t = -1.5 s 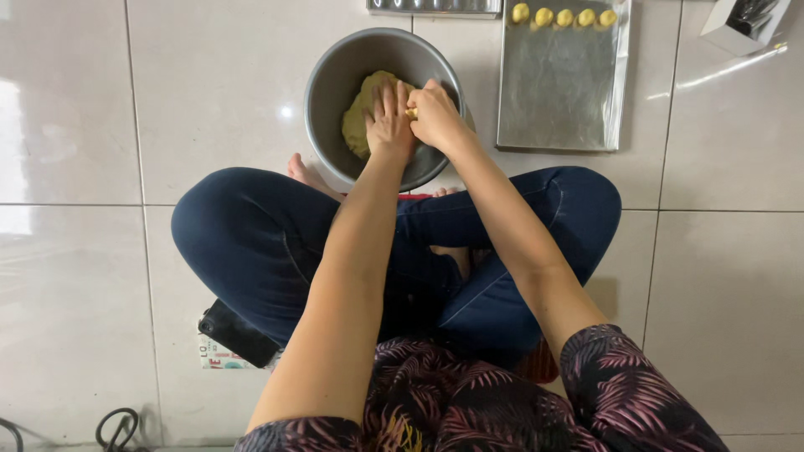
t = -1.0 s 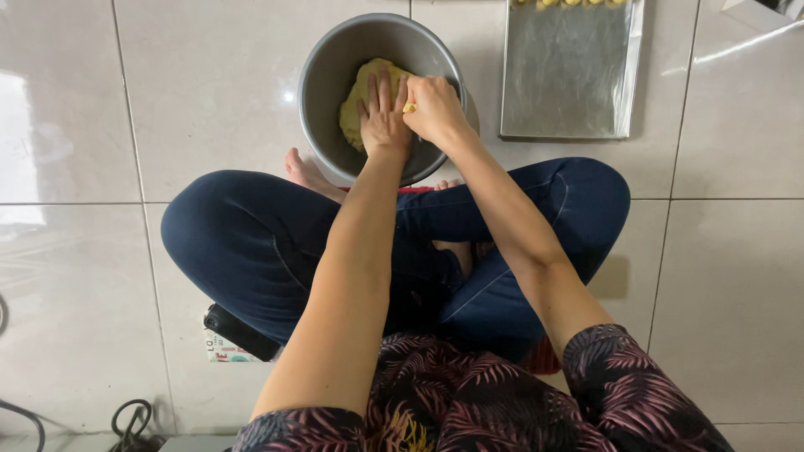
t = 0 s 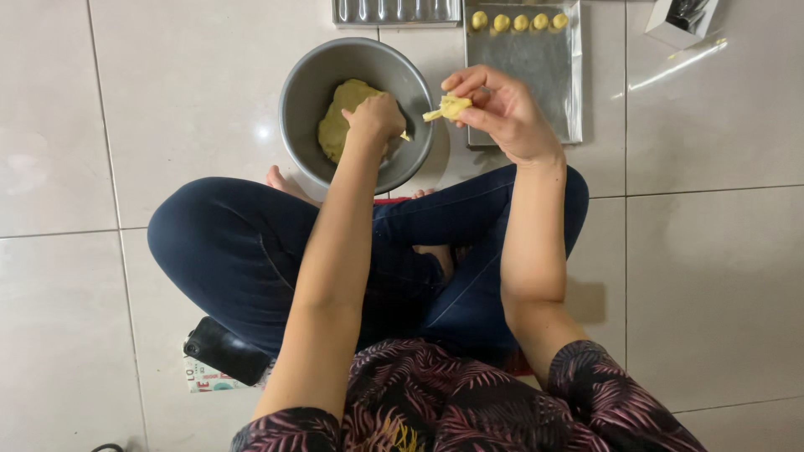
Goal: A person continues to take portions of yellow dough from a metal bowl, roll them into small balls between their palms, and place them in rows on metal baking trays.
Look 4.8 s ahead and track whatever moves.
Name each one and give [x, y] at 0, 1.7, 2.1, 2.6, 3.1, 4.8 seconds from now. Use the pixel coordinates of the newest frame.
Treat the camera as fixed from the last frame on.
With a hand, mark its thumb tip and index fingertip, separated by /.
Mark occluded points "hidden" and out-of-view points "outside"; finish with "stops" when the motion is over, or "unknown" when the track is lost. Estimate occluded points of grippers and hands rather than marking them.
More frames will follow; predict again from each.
small yellow dough ball: [452, 107] hidden hidden [449, 236] [453, 260] hidden
left hand: [388, 125]/[392, 127] [344, 187]/[424, 107] [353, 182]/[429, 110] [388, 199]/[461, 130] [386, 206]/[449, 127] [356, 201]/[442, 122]
right hand: [458, 113]/[457, 102] [385, 325]/[394, 204] [384, 311]/[400, 186] [428, 286]/[464, 143] [509, 222]/[504, 169] [383, 359]/[410, 236]

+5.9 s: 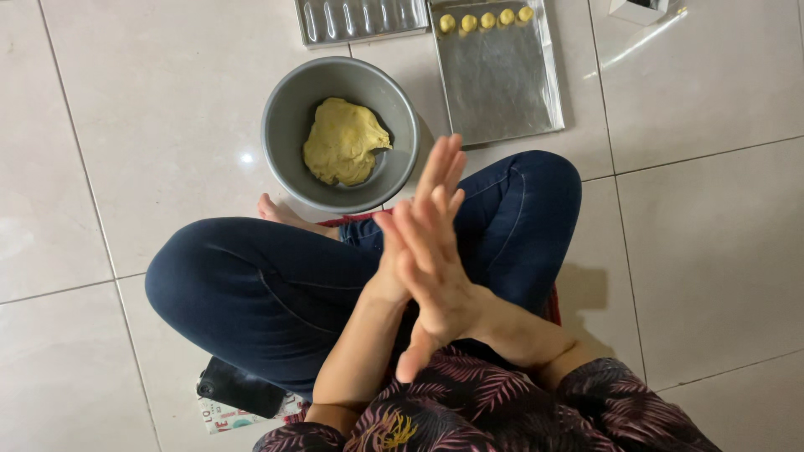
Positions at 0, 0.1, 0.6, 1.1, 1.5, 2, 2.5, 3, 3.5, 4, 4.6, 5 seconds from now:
small yellow dough ball: hidden hidden [427, 240] [440, 254] [437, 248] [427, 243] [416, 239] [406, 235] [427, 240] [420, 239] [412, 238] [417, 231]
left hand: [371, 219]/[437, 140] [336, 216]/[403, 127] [356, 231]/[410, 128] [390, 231]/[446, 137] [387, 222]/[436, 133] [375, 217]/[430, 138] [327, 216]/[386, 121] [331, 215]/[384, 121] [372, 221]/[417, 129] [377, 225]/[422, 137] [340, 226]/[389, 123] [342, 222]/[396, 126]
right hand: [398, 342]/[405, 210] [386, 343]/[386, 221] [411, 302]/[429, 161] [426, 337]/[444, 182] [414, 315]/[438, 159] [400, 358]/[407, 214] [379, 329]/[384, 206] [390, 302]/[394, 164] [411, 295]/[421, 152] [426, 370]/[426, 212] [391, 303]/[402, 166] [395, 300]/[409, 163]

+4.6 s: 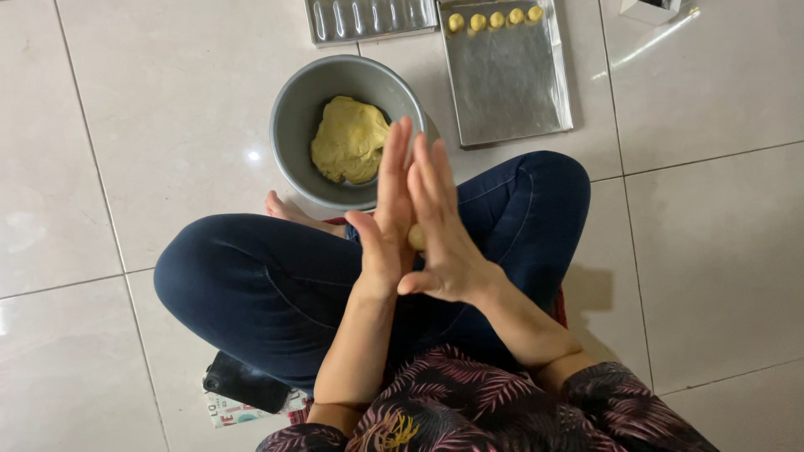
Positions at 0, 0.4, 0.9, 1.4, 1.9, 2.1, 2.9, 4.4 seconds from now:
small yellow dough ball: [417, 237] [422, 231] [419, 233] [415, 235] [412, 237] [431, 240] hidden [475, 21]
left hand: [346, 225]/[395, 123] [348, 221]/[402, 126] [380, 215]/[432, 136] [359, 206]/[415, 127] [335, 215]/[383, 124] [373, 213]/[415, 135] [387, 198]/[439, 133] [339, 165]/[389, 124]
right hand: [395, 302]/[408, 166] [400, 299]/[416, 162] [393, 336]/[395, 196] [399, 348]/[383, 225] [390, 314]/[401, 178] [402, 314]/[426, 161] [392, 327]/[415, 179] [474, 29]/[474, 14]

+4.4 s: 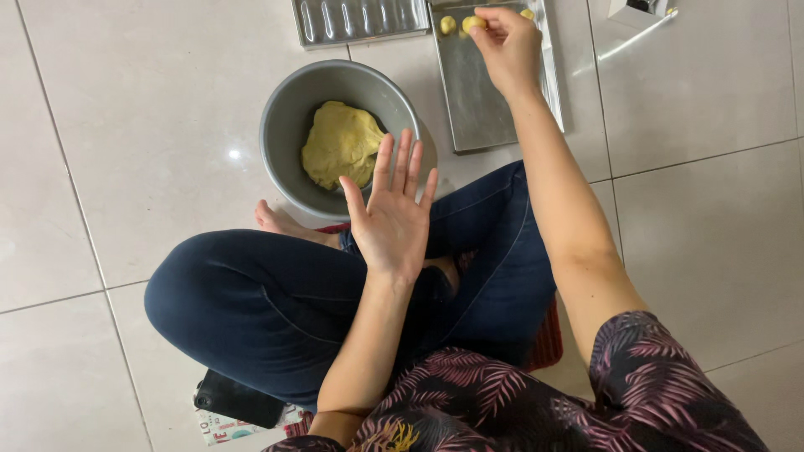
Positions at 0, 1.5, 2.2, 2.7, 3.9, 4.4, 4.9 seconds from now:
small yellow dough ball: [474, 25] [451, 58] stops
small yellow dough ball: hidden hidden hidden [360, 136] [423, 112] hidden hidden
left hand: [341, 178]/[391, 134] [392, 172]/[417, 144] [385, 115]/[365, 84] [357, 146]/[348, 114] [359, 106]/[360, 91] [345, 127]/[347, 106] [370, 154]/[353, 124]
right hand: [471, 32]/[471, 17] [474, 53]/[475, 8] [379, 141]/[378, 120] [366, 136]/[365, 136] [424, 121]/[417, 105] [385, 143]/[378, 138] [375, 136]/[370, 130]

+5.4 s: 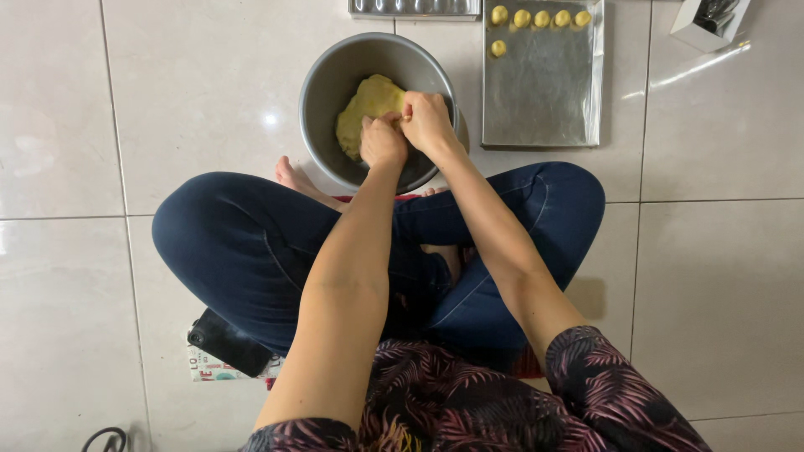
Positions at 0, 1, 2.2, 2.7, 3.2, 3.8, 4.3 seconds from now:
small yellow dough ball: hidden [396, 127] hidden [461, 223] [448, 215] [432, 206] [457, 211]
left hand: [401, 127]/[401, 119] [363, 78]/[404, 47] [360, 158]/[449, 92] [408, 176]/[480, 117] [362, 166]/[455, 94] [355, 171]/[437, 90] [399, 175]/[468, 103]
right hand: [406, 117]/[407, 120] [426, 136]/[438, 123] [369, 309]/[371, 195] [423, 281]/[459, 128] [391, 329]/[447, 172] [397, 267]/[438, 128] [417, 267]/[467, 112]

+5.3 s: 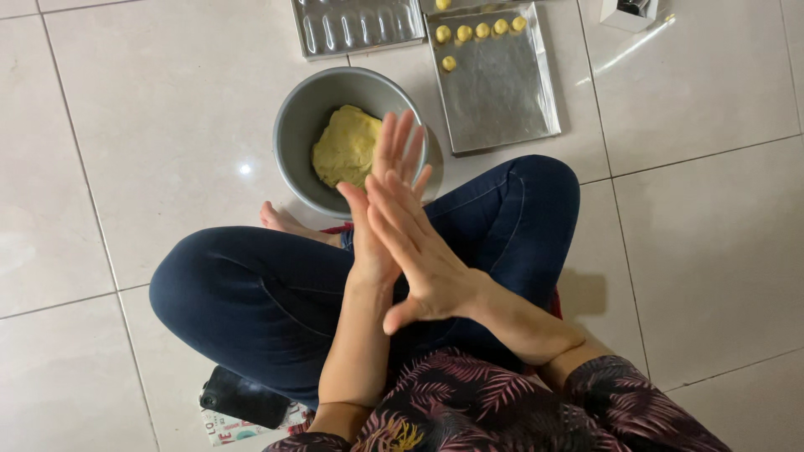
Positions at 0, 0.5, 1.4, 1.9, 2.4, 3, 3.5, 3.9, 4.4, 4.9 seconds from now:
small yellow dough ball: hidden hidden [438, 240] [422, 242] [408, 243] [446, 265] [439, 251] [434, 241] [428, 230] [453, 238]
left hand: [345, 188]/[397, 116] [394, 202]/[429, 145] [390, 210]/[439, 129] [368, 224]/[433, 133] [340, 254]/[383, 127] [428, 236]/[452, 135] [380, 203]/[396, 118] [345, 240]/[399, 124] [358, 234]/[399, 123] [391, 216]/[440, 129]
right hand: [383, 338]/[372, 197] [383, 349]/[380, 216] [420, 306]/[426, 163] [400, 335]/[404, 197] [400, 347]/[395, 209] [429, 369]/[430, 217] [388, 344]/[390, 215] [406, 345]/[403, 207] [416, 299]/[423, 158] [431, 308]/[453, 156]

